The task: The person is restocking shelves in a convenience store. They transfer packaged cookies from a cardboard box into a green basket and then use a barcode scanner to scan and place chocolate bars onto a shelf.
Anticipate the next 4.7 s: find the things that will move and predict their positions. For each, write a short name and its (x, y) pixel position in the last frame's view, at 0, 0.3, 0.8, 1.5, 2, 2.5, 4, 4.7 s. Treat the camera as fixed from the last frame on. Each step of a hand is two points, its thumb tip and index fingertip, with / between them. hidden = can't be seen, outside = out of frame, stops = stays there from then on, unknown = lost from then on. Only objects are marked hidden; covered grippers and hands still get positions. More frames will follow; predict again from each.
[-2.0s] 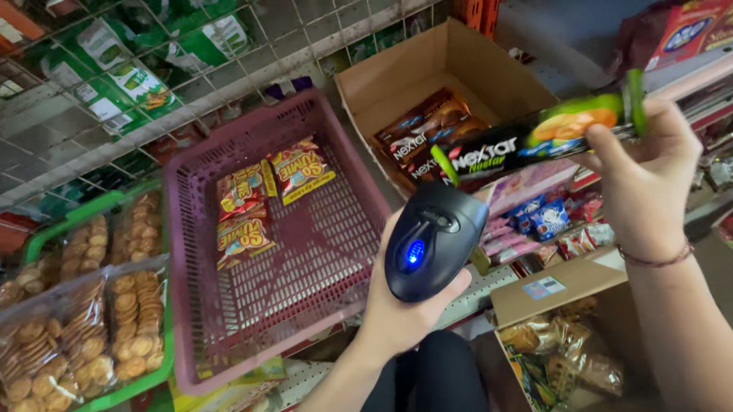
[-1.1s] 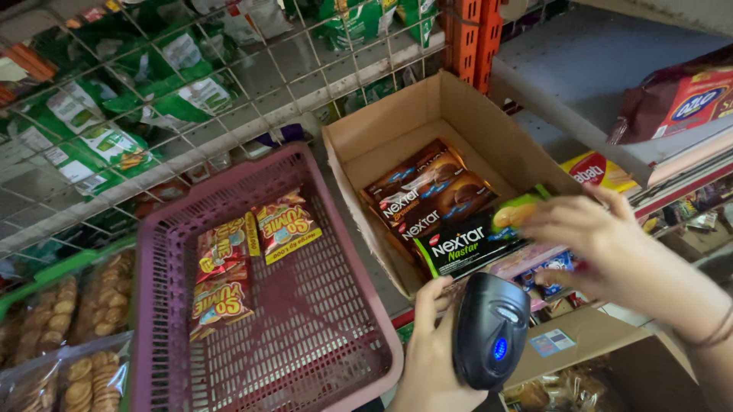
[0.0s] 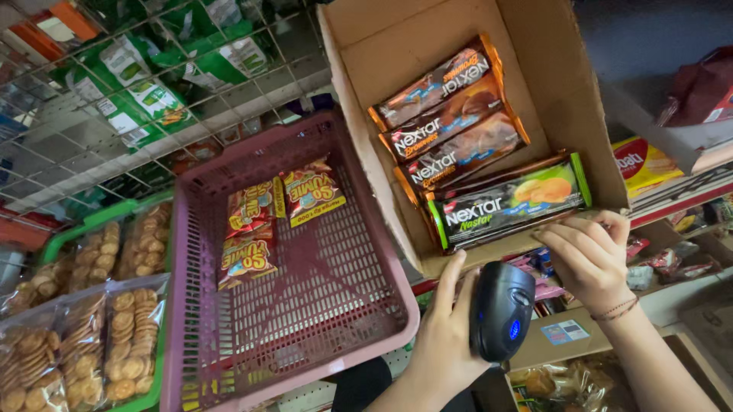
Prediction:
black barcode scanner: (502, 311) (502, 311) (495, 308) (547, 382) (586, 381) (576, 371) outside outside
cardboard display box of Nextar packs: (470, 126) (470, 129) (464, 143) (439, 154) stops
left hand: (504, 344)/(478, 271) (504, 343)/(480, 274) (502, 338)/(484, 275) outside/(549, 381) (589, 404)/(585, 393) (584, 394)/(576, 386) outside outside
right hand: (547, 241)/(540, 232) (547, 240)/(541, 238) (535, 244)/(530, 234) (623, 368)/(641, 358) outside outside outside outside

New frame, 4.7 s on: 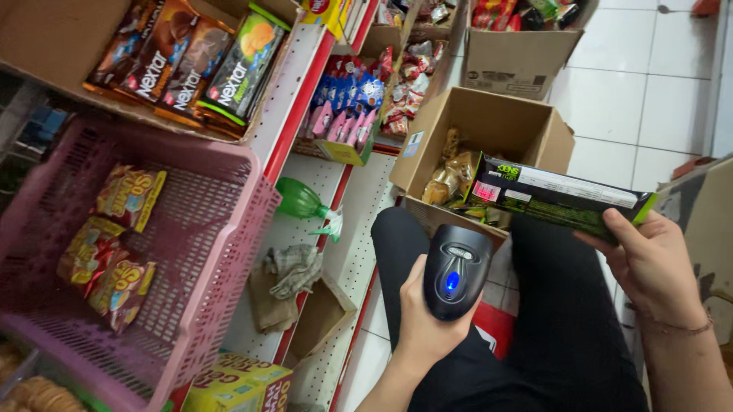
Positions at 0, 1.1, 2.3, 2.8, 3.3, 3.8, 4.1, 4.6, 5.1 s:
black barcode scanner: (456, 272) (482, 210) (427, 246) (357, 229) (360, 208) (343, 151) (359, 142) (449, 142) (442, 140)
black and green Nextar Nastar pack: (559, 200) (576, 174) (467, 177) (400, 145) (287, 62) (268, 64) (251, 86) stops
left hand: (477, 288)/(465, 273) (513, 231)/(483, 194) (462, 268)/(448, 243) (391, 245)/(322, 200) (386, 227)/(347, 184) (374, 153)/(324, 129) (387, 145)/(358, 133) (466, 152)/(461, 157) (459, 149)/(454, 151)
right hand: (614, 210)/(597, 203) (524, 192)/(539, 176) (507, 186)/(500, 159) (451, 129)/(440, 128) (324, 36)/(323, 20) (311, 35)/(309, 5) (379, 79)/(379, 58) (484, 186)/(483, 178) (474, 205)/(472, 198)

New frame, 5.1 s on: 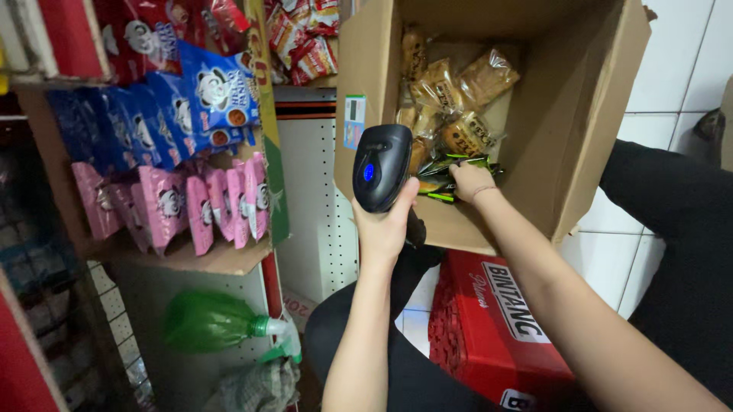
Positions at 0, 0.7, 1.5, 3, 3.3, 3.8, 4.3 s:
black barcode scanner: (381, 167) (412, 185) outside outside outside outside outside
black and green Nextar Nastar pack: (452, 172) (496, 205) outside outside outside hidden hidden
left hand: (414, 182)/(407, 183) (439, 225)/(425, 193) outside outside outside outside unknown
right hand: (459, 185)/(455, 174) (525, 205)/(499, 185) outside outside outside unknown

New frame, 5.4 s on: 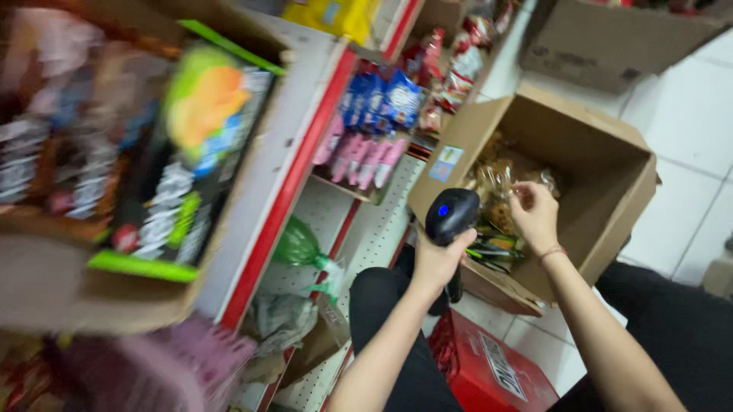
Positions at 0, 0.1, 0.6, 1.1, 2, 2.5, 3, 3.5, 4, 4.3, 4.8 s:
black barcode scanner: (451, 215) (467, 207) (463, 184) (459, 190) (393, 311) (483, 391) outside outside (388, 339) (371, 367) (236, 368)
black and green Nextar Nastar pack: hidden hidden (499, 208) (485, 207) (499, 288) (481, 266) (488, 271) (493, 276) (442, 311) (407, 293) (201, 134)
left hand: (475, 230)/(466, 231) (486, 222)/(481, 223) (480, 199)/(473, 201) (475, 207)/(469, 201) (421, 358)/(423, 304) outside/(477, 385) outside outside (425, 386)/(418, 347) (420, 411)/(403, 363) (300, 369)/(154, 335)
right hand: (514, 194)/(516, 187) (517, 207)/(517, 198) (500, 207)/(497, 202) (504, 209)/(500, 204) (618, 315)/(552, 292) (526, 318)/(535, 293) (530, 325)/(545, 308) (532, 336)/(559, 332) (540, 359)/(539, 352) (469, 345)/(484, 301) (290, 87)/(292, 69)

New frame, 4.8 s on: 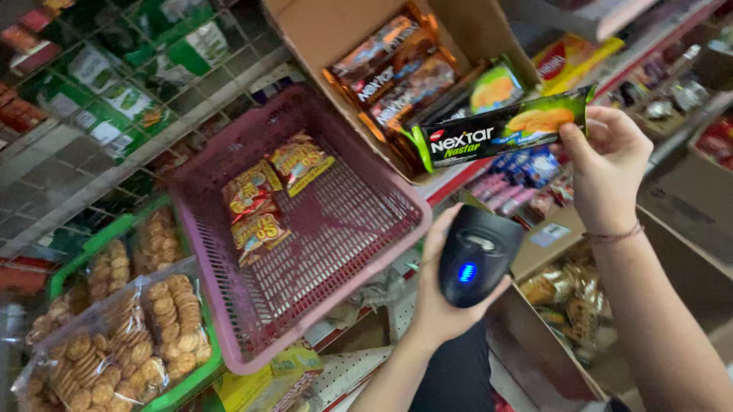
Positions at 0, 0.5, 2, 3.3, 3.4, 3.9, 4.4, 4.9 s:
black barcode scanner: (478, 255) (502, 179) (592, 291) (557, 294) (549, 294) outside (561, 351) (558, 353)
black and green Nextar Nastar pack: (504, 129) (462, 77) hidden (458, 117) stops
black and green Nextar Nastar pack: hidden hidden hidden (608, 312) (598, 314) (608, 343) (651, 369) (658, 370)
left hand: (506, 281)/(457, 210) (527, 195)/(510, 175) (603, 308)/(595, 304) (579, 323)/(575, 307) (567, 323)/(565, 297) outside/(596, 381) (555, 375)/(562, 348) (559, 383)/(559, 355)
right hand: (566, 125)/(572, 117) (525, 58)/(527, 49) (601, 326)/(604, 319) (685, 324)/(683, 327) (670, 325)/(667, 330) (642, 332)/(589, 315) (705, 364)/(627, 341) (707, 367)/(633, 344)

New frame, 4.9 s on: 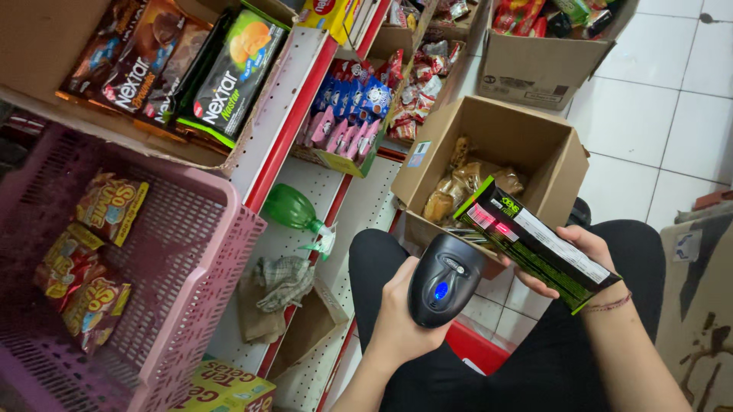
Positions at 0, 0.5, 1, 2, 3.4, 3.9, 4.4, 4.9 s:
black barcode scanner: (444, 280) (457, 308) (380, 287) (333, 172) (453, 182) (465, 183) (465, 185) (469, 203)
black and green Nextar Nastar pack: (536, 244) (505, 212) (435, 220) (207, 57) (230, 65) stops
black and green Nextar Nastar pack: hidden hidden hidden hidden hidden (491, 230) (487, 225) (504, 206)
left hand: (455, 307)/(446, 282) (459, 349)/(460, 282) (411, 310)/(342, 249) (350, 203)/(312, 153) (471, 194)/(461, 185) (479, 194)/(473, 192) (477, 196)/(470, 191) (481, 231)/(469, 185)
right hand: (563, 227)/(509, 233) (516, 211)/(494, 198) (484, 218)/(494, 186) (274, 21)/(277, 1) (499, 185)/(504, 177) (496, 240)/(491, 236) (485, 225)/(483, 222) (517, 186)/(511, 188)

